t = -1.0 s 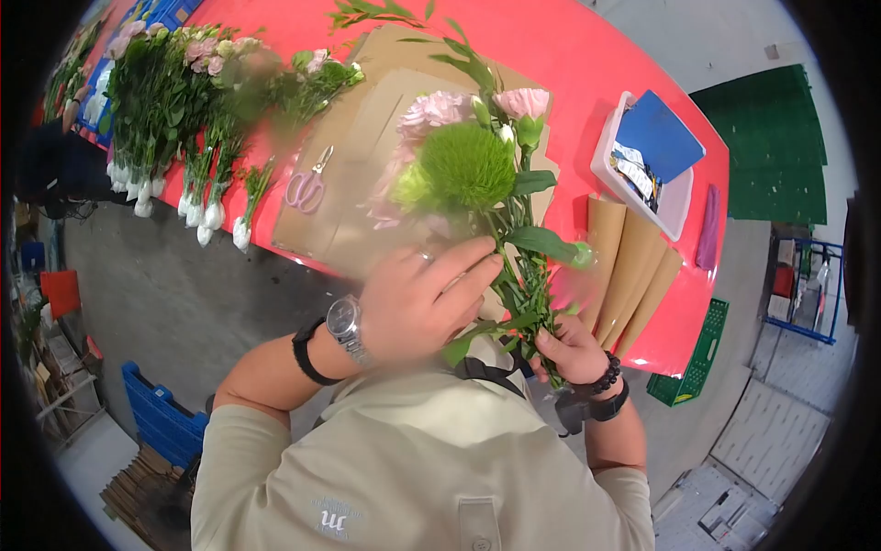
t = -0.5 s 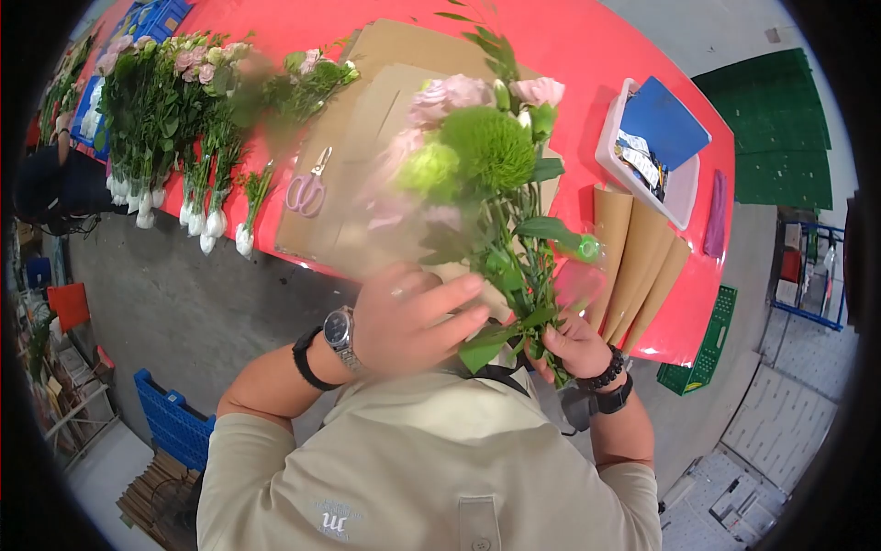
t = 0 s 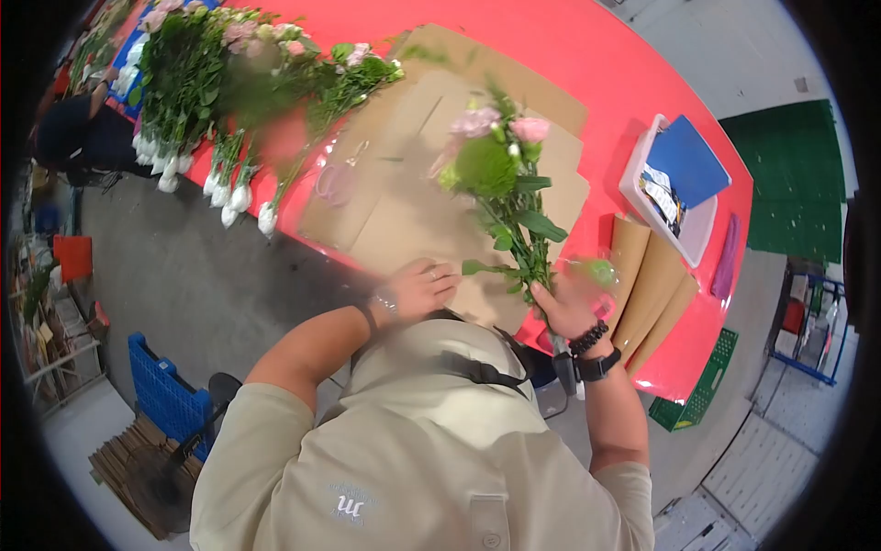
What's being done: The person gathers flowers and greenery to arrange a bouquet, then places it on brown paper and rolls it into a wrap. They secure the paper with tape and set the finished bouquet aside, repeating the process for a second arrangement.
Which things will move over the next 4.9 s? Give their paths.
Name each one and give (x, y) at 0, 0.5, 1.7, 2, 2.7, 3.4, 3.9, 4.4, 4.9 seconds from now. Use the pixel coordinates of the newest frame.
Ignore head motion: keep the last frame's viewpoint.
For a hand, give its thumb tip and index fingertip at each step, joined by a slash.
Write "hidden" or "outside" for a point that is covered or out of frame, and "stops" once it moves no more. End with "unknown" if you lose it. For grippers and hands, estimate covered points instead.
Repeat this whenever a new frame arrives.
bouquet of pink and green flowers: (511, 200) (457, 240) (494, 227) (486, 219) (473, 206) (467, 188) (457, 181) (465, 179) (468, 234)
brown wrapping paper sheet: (447, 200) (468, 192) (535, 213) (521, 201) (505, 181) (467, 152) (440, 148) (442, 154) (488, 208)
left hand: (437, 305)/(451, 290) (439, 282)/(441, 274) (487, 199)/(482, 180) (451, 218)/(460, 174) (463, 208)/(467, 173) (487, 161)/(458, 149) (434, 105)/(410, 127) (501, 209)/(506, 194) (460, 257)/(468, 217)
right hand: (532, 285)/(526, 275) (500, 275)/(501, 249) (495, 257)/(534, 231) (496, 254)/(522, 227) (491, 246)/(525, 223) (496, 246)/(526, 223) (502, 251)/(527, 224) (503, 248)/(524, 220) (497, 256)/(514, 242)

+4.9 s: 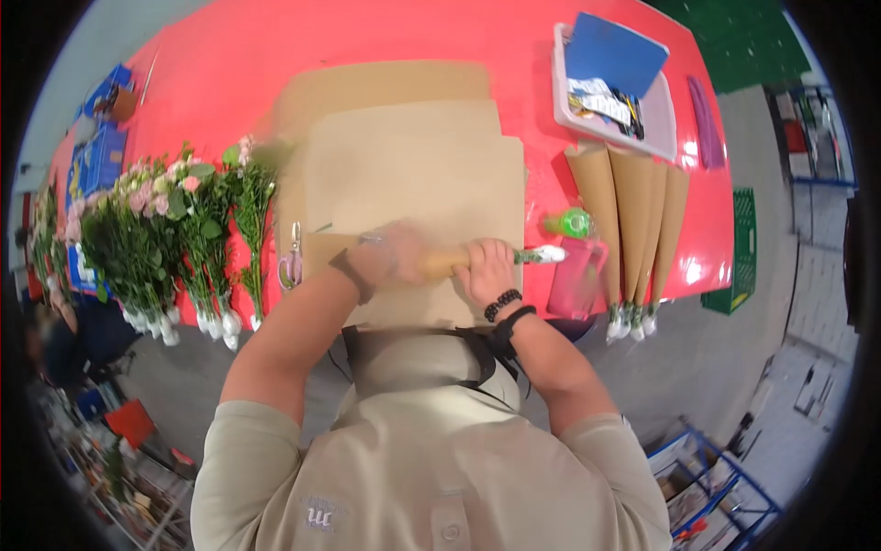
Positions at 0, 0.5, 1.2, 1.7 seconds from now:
bouquet of pink and green flowers: (420, 262) (419, 244) (435, 264) (435, 301)
brown wrapping paper sheet: (399, 259) (398, 242) (408, 266) (418, 304)
strip of clear tape: hidden hidden (585, 307) (565, 330)
left hand: (421, 289)/(414, 244) (438, 268)/(429, 218) (436, 276)/(440, 247) (440, 319)/(436, 289)
right hand: (457, 267)/(466, 245) (465, 226)/(482, 213) (593, 305)/(593, 304) (564, 331)/(560, 332)

